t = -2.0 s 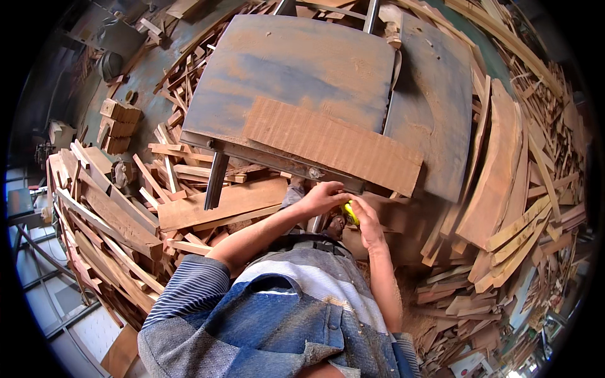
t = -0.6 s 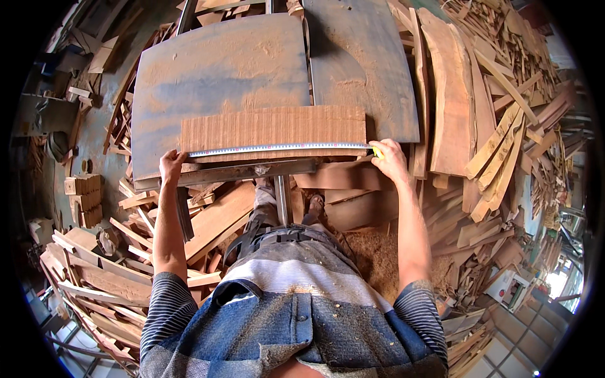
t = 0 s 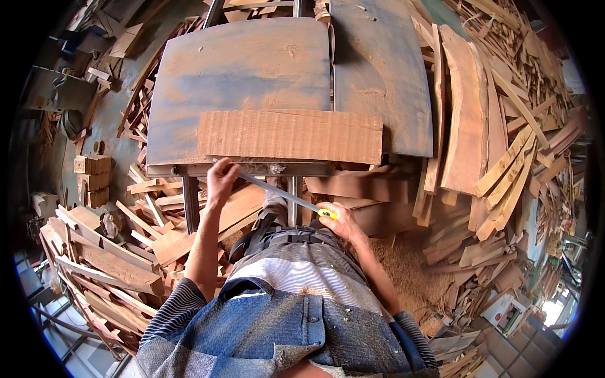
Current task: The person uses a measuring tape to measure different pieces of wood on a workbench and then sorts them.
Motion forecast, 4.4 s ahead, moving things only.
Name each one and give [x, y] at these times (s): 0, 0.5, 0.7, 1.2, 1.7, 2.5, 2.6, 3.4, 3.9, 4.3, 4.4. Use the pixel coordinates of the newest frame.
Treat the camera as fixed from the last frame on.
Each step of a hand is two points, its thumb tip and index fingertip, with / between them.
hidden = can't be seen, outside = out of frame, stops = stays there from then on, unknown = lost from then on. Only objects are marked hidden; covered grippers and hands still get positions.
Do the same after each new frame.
yellow tape measure: [327, 214] [382, 209] [412, 173] [419, 126] [418, 126] [418, 126] [418, 125] [358, 176] [345, 174] [396, 137] [395, 136]
left hand: [238, 167]/[237, 165] [235, 180]/[229, 173] [225, 180]/[219, 173] [206, 168]/[196, 160] [204, 148]/[201, 141] [208, 159]/[199, 148] [211, 169]/[202, 160] [336, 177]/[338, 181] [262, 160]/[262, 158] [212, 130]/[210, 134] [211, 130]/[210, 135]
right hand: [322, 219]/[320, 205] [389, 193]/[385, 194] [417, 157]/[412, 163] [415, 139]/[421, 124] [379, 152]/[382, 151] [409, 144]/[419, 138] [415, 134]/[429, 126] [366, 174]/[356, 164] [342, 183]/[341, 165] [399, 146]/[393, 130] [397, 144]/[392, 129]

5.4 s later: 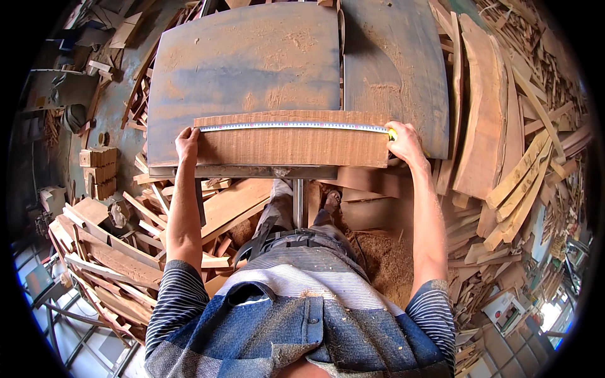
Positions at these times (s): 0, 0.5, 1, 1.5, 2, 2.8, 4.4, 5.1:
yellow tape measure: [391, 134] [384, 147] [374, 226] [429, 150] [422, 121] [419, 121] hidden [430, 108]
wide reddish-brown plank: [292, 140] [289, 139] [290, 137] [291, 129] [289, 88] [288, 49] [270, 101] [267, 128]
square wood offcut: hidden hidden hidden hidden hidden hidden [367, 44] [378, 118]
sliding metal saw table: [246, 81] [246, 81] [246, 81] [243, 77] [242, 51] [243, 26] [249, 64] [246, 78]
left hand: [198, 128]/[197, 133] [192, 129]/[192, 133] [263, 177]/[250, 147] [264, 157]/[257, 137] [263, 116]/[258, 94] [263, 74]/[259, 54] [260, 135]/[257, 121] [259, 157]/[256, 144]
right hand: [393, 140]/[388, 126] [385, 154]/[378, 137] [369, 223]/[379, 204] [419, 145]/[433, 138] [416, 126]/[426, 110] [413, 124]/[423, 111] [377, 36]/[380, 22] [388, 132]/[405, 134]

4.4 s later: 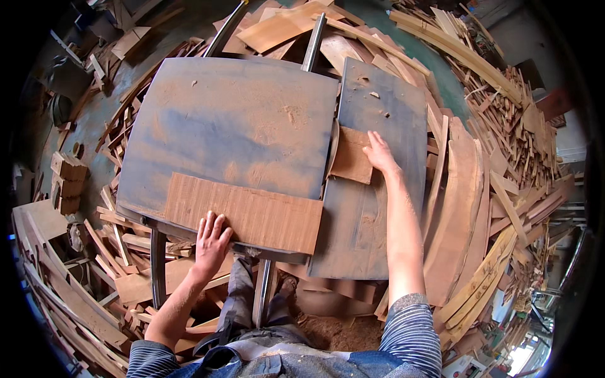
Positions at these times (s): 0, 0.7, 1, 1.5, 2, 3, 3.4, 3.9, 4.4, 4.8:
wide reddish-brown plank: [244, 213] [237, 240] [235, 236] [235, 236] [235, 236] [242, 232] [246, 240] [322, 342] [314, 371] outside
square wood offcut: [352, 155] [347, 242] [325, 284] [309, 327] [233, 301] hidden hidden hidden hidden hidden
sliding metal saw table: [230, 149] [224, 165] [225, 158] stops
left hand: [230, 244]/[229, 231] [226, 264]/[225, 253] [257, 283]/[247, 258] [299, 343]/[296, 325] [216, 296]/[222, 281] [182, 219]/[175, 201] [170, 207]/[166, 197] [281, 295]/[279, 294] [304, 322]/[300, 320] [278, 307]/[275, 306]
right hand: [365, 149]/[371, 132] [354, 257]/[370, 257] [338, 300]/[350, 288] [321, 334]/[334, 324] [312, 318]/[323, 302] [297, 260]/[309, 254] [309, 260]/[308, 265] [343, 375]/[342, 368] outside/[293, 377] outside

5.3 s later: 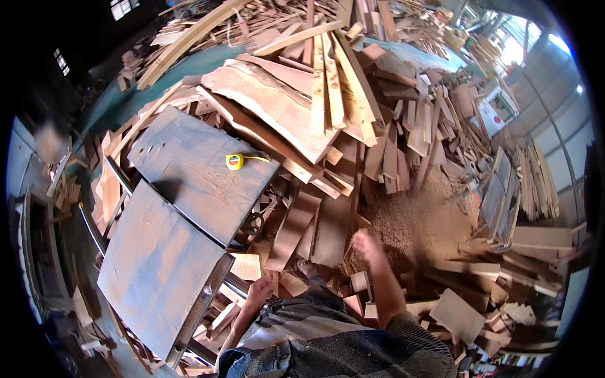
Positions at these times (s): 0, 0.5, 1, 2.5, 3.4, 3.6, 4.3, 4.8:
pale knotty wood strip: [318, 85] [318, 85] [323, 84] [232, 200] [234, 238] [230, 225] [223, 284] [233, 283]
pale wood strip with dark end: [334, 81] [334, 81] [334, 81] [334, 81] [334, 81] [334, 81] [312, 80] [325, 80]
left hand: [272, 283]/[273, 286] [261, 292]/[261, 293] [247, 309]/[247, 308] [226, 320]/[218, 306] [226, 351]/[215, 342] [227, 344]/[216, 336] [238, 324]/[223, 315] [241, 317]/[230, 301]
right hand: [360, 231]/[358, 231] [332, 203]/[330, 206] [321, 123]/[321, 127] [281, 204]/[280, 205] [263, 148]/[261, 154] [259, 126]/[258, 131] [295, 90]/[294, 95] [301, 102]/[310, 104]

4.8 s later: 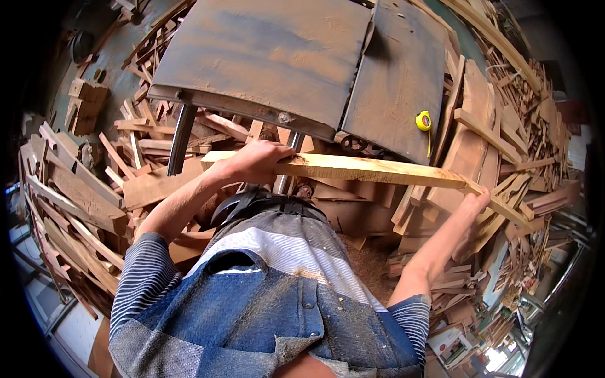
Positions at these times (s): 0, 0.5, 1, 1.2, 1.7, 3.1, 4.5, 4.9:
pale knotty wood strip: [336, 166] [291, 130] [256, 120] [231, 112] [131, 24] hidden hidden hidden
pale wood strip with dark end: [499, 204] [498, 230] [492, 210] [498, 212] [504, 196] [501, 221] [299, 89] [290, 85]
left hand: [275, 173]/[291, 155] [256, 164]/[268, 159] [228, 170]/[250, 157] [221, 162]/[234, 149] [132, 68]/[123, 65] [242, 147]/[244, 138] [291, 79]/[300, 82] [266, 69]/[270, 79]
right hand: [483, 185]/[480, 191] [494, 219]/[491, 217] [471, 220]/[472, 227] [477, 229]/[485, 229] [393, 188]/[397, 182] [459, 230]/[460, 236] [397, 204]/[389, 198] [383, 188]/[376, 183]

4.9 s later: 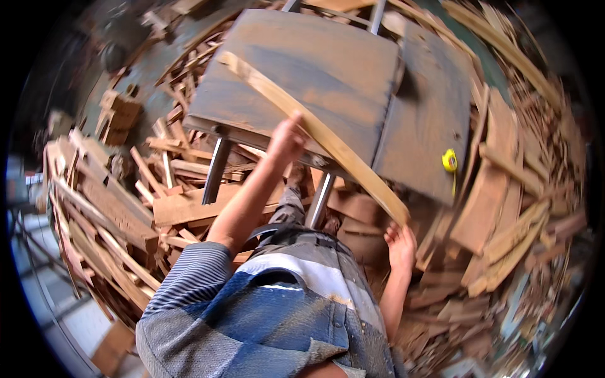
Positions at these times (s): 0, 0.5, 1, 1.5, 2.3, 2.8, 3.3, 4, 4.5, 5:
sliding metal saw table: [295, 85] [295, 85] [295, 85] [295, 85] [309, 57] [311, 44] [315, 29] [303, 73] [300, 83] [296, 78]
pale wood strip with dark end: [321, 132] [318, 137] [303, 136] [301, 141] [313, 101] [319, 80] [323, 55] [304, 104] [297, 112] [286, 116]
small wood end piece: hidden hidden hidden hidden hidden hidden [401, 85] [401, 85] [413, 105] [412, 14]
left hand: [298, 112]/[302, 122] [277, 111]/[282, 117] [298, 140]/[296, 123] [302, 154]/[302, 134] [316, 114]/[313, 95] [321, 92]/[315, 74] [328, 67]/[324, 52] [311, 129]/[307, 108] [311, 140]/[305, 120] [309, 145]/[309, 125]
right hand: [407, 227]/[400, 222] [400, 199]/[394, 197] [386, 174]/[382, 173] [381, 178]/[385, 177] [353, 264]/[351, 266] [358, 268]/[359, 266] [355, 279]/[355, 277] [413, 125]/[420, 113] [410, 118]/[416, 111] [425, 126]/[442, 114]

